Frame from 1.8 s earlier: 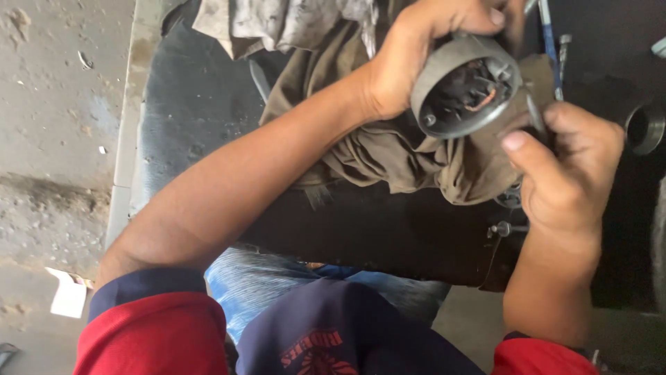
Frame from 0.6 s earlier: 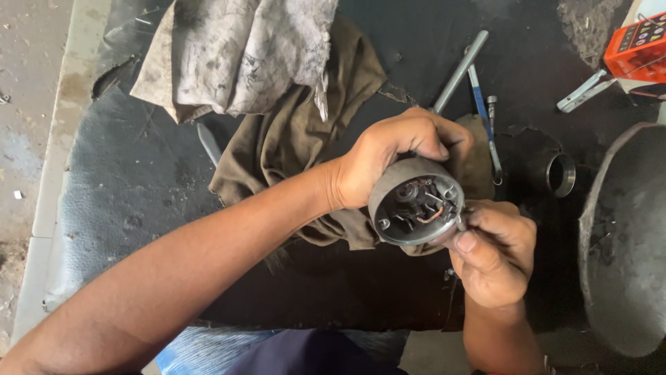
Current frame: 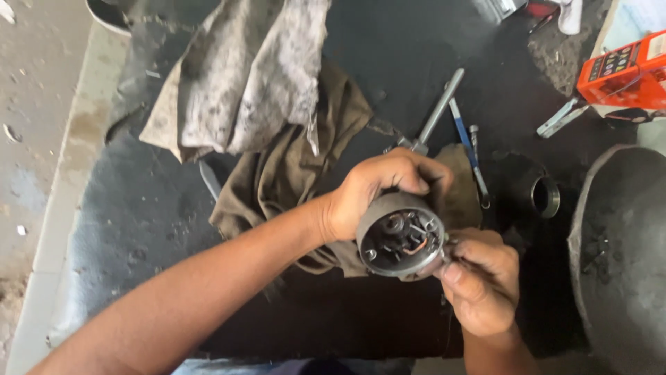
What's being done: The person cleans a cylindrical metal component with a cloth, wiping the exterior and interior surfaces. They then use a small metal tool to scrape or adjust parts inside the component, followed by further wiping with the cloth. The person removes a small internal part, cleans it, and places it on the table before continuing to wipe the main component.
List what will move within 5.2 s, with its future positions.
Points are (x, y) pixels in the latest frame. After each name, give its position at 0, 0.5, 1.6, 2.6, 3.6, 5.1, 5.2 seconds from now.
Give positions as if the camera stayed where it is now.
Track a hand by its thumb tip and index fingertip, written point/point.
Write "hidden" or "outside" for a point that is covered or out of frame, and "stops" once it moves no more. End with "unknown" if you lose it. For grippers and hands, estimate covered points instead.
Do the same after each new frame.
cylindrical metal motor housing: (401, 236) (402, 232) (393, 229) (355, 158) (356, 202) (385, 184) (373, 158)
thin flat-tipped metal tool: (443, 256) (447, 255) (441, 263) (442, 239) (445, 221) (451, 239) (475, 221)
left hand: (420, 181)/(413, 208) (422, 180)/(422, 218) (422, 192)/(414, 225) (368, 93)/(387, 140) (385, 166)/(370, 189) (398, 138)/(406, 161) (382, 112)/(398, 123)
right hand: (455, 268)/(430, 260) (460, 268)/(432, 251) (447, 277)/(423, 266) (439, 250)/(425, 228) (430, 214)/(430, 203) (439, 230)/(445, 219) (464, 211)/(467, 203)

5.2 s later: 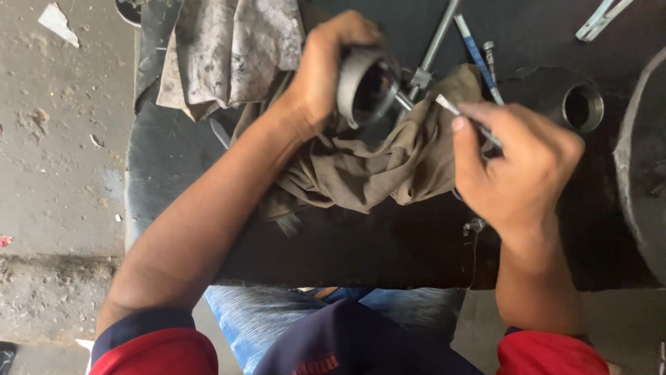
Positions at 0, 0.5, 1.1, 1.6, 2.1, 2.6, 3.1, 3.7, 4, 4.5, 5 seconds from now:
cylindrical metal motor housing: (366, 86) (360, 86) (357, 101) (371, 121) (367, 115) (372, 120) (364, 107) (370, 114) (380, 120) (371, 113) (351, 121)
thin flat-tipped metal tool: (476, 125) (486, 129) (416, 154) (386, 144) (388, 138) hidden hidden hidden hidden hidden hidden
olive-brown cloth: (364, 161) (364, 161) (348, 164) (339, 172) (344, 174) (341, 174) (344, 172) (346, 174) (350, 176) (348, 169) (368, 181)
left hand: (364, 33)/(386, 45) (350, 30)/(367, 50) (352, 42)/(371, 69) (378, 87)/(364, 96) (362, 75)/(356, 84) (367, 85)/(361, 93) (358, 61)/(347, 76) (374, 74)/(358, 88) (378, 74)/(366, 90) (373, 79)/(382, 73) (342, 49)/(377, 86)
right hand: (461, 116)/(465, 108) (474, 123)/(472, 116) (393, 155)/(397, 147) (388, 148)/(393, 144) (390, 145)/(399, 138) (391, 147)/(391, 134) (387, 150)/(386, 141) (387, 148)/(394, 142) (391, 149)/(398, 144) (395, 155)/(394, 153) (418, 224)/(415, 219)

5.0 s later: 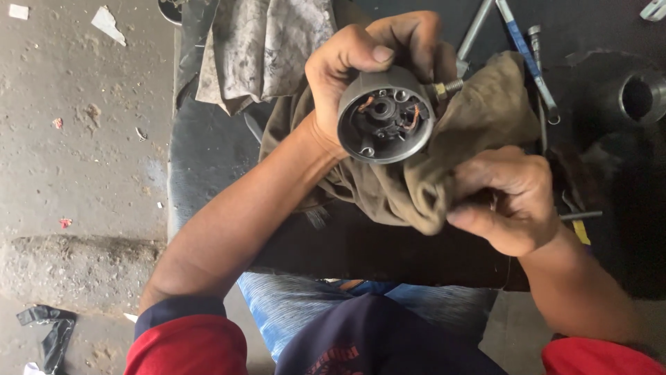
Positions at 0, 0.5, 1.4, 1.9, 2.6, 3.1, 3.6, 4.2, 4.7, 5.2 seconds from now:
cylindrical metal motor housing: (386, 116) (415, 120) (407, 111) (408, 108) (387, 125) (378, 158) (387, 164) (429, 116) (419, 105) (426, 107)
thin flat-tipped metal tool: hidden (436, 149) (434, 154) (433, 157) hidden hidden hidden (428, 181) (423, 148) hidden
olive-brown cloth: (401, 177) (387, 175) (377, 169) (375, 167) (399, 184) (386, 202) (386, 207) (382, 176) (389, 175) (389, 172)
left hand: (380, 39)/(416, 78) (416, 76)/(418, 78) (425, 80)/(411, 87) (425, 65)/(427, 86) (412, 61)/(436, 104) (427, 113)/(427, 153) (441, 122)/(432, 158) (441, 58)/(430, 86) (423, 62)/(414, 70) (418, 48)/(399, 54)
right hand: (453, 226)/(450, 220) (431, 152)/(446, 146) (428, 140)/(421, 139) (415, 146)/(420, 144) (518, 198)/(509, 172) (505, 221)/(488, 200) (504, 225)/(483, 203) (425, 180)/(436, 172) (429, 152)/(430, 156) (422, 140)/(424, 138)

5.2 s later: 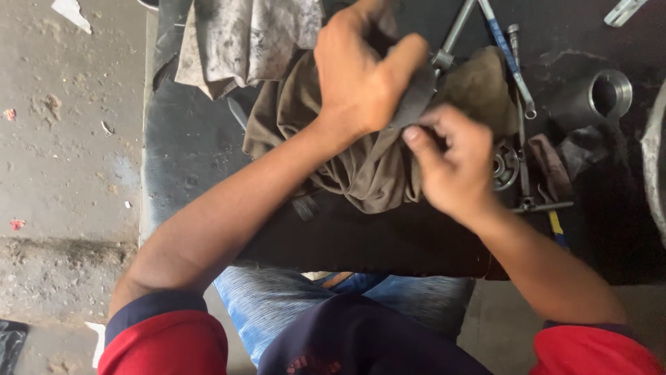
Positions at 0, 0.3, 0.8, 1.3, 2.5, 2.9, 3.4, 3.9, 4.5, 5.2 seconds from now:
cylindrical metal motor housing: (414, 94) (419, 94) (390, 84) (379, 102) (373, 42) (367, 63) (339, 57) (367, 72) (380, 86) (385, 83)
thin flat-tipped metal tool: hidden hidden hidden hidden (424, 139) (489, 186) (475, 118) (428, 133) (402, 128) hidden
olive-brown cloth: (375, 161) (377, 164) (382, 166) (384, 181) (371, 161) (371, 161) (374, 140) (365, 138) (361, 144) (362, 144)
left hand: (408, 33)/(389, 40) (407, 42)/(399, 53) (384, 31)/(396, 50) (374, 24)/(397, 72) (287, 15)/(348, 31) (279, 61)/(315, 74) (319, 21)/(371, 38) (342, 14)/(363, 23) (373, 36)/(364, 56) (386, 47)/(390, 60)
right hand: (410, 126)/(412, 123) (417, 126)/(426, 119) (438, 144)/(425, 162) (445, 227)/(420, 193) (446, 138)/(442, 138) (508, 166)/(497, 162) (479, 117)/(475, 109) (451, 142)/(448, 132) (419, 137)/(411, 121) (402, 138)/(398, 119)

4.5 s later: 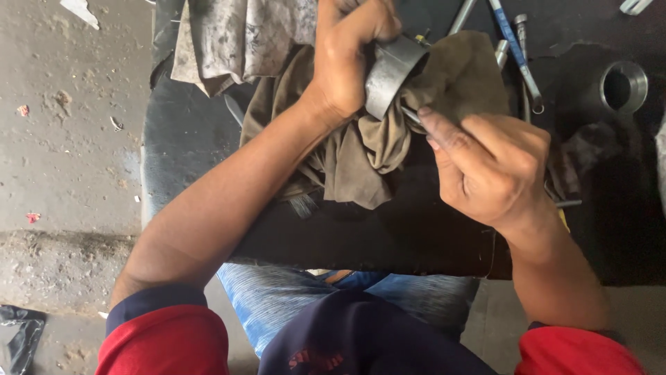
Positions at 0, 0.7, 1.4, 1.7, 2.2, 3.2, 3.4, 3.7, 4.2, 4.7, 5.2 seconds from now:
cylindrical metal motor housing: (393, 75) (399, 71) (406, 93) (412, 90) (372, 88) (411, 124) (408, 129) (408, 141) (418, 134) (374, 101) (361, 120)
olive-brown cloth: (375, 135) (378, 135) (380, 146) (390, 149) (413, 161) (410, 163) (407, 168) (415, 172) (418, 166) (370, 190) (275, 86)
left hand: (386, 23)/(377, 44) (400, 34)/(404, 48) (386, 64)/(417, 52) (404, 55)/(409, 43) (348, 18)/(374, 26) (411, 71)/(401, 90) (415, 78)/(386, 79) (410, 110)/(391, 95) (421, 89)/(400, 86) (376, 28)/(394, 70) (385, 45)/(399, 94)
right hand: (435, 127)/(426, 109) (416, 128)/(412, 108) (410, 136)/(408, 131) (413, 136)/(403, 148) (469, 178)/(441, 168) (465, 117)/(467, 111) (454, 117)/(447, 111) (441, 136)/(431, 150) (458, 132)/(445, 136) (422, 251)/(408, 247) (418, 222)/(399, 216)

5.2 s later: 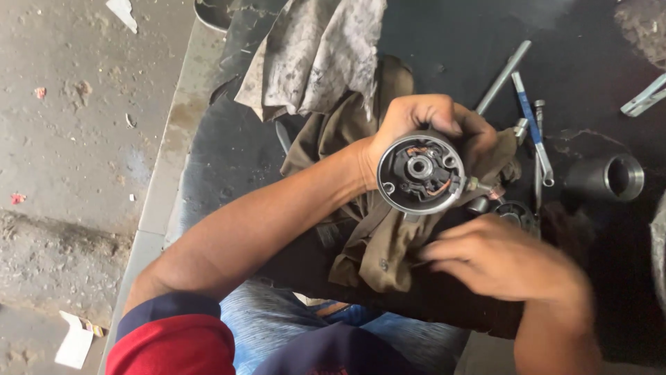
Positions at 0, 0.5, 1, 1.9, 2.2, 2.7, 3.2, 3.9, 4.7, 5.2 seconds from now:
cylindrical metal motor housing: (420, 173) (423, 178) (437, 199) (422, 209) (439, 207) (434, 201) (447, 192) (453, 194) (457, 185) (453, 185)
thin flat-tipped metal tool: hidden hidden hidden hidden hidden hidden (622, 177) (493, 207) (500, 206) (490, 216)
left hand: (457, 117)/(458, 158) (462, 131)/(451, 172) (474, 168)/(447, 185) (466, 189)/(450, 199) (476, 196)/(451, 187) (469, 169)/(459, 193) (469, 155)/(469, 173) (472, 154)/(458, 165) (472, 141)/(471, 160) (468, 144)/(467, 163)
right hand: (438, 270)/(421, 261) (515, 152)/(526, 155) (443, 194)/(471, 200) (441, 208)/(481, 224) (443, 204)/(477, 217) (445, 200)/(476, 212) outside (509, 220)/(558, 211) (495, 203)/(528, 199) (489, 216)/(520, 213)

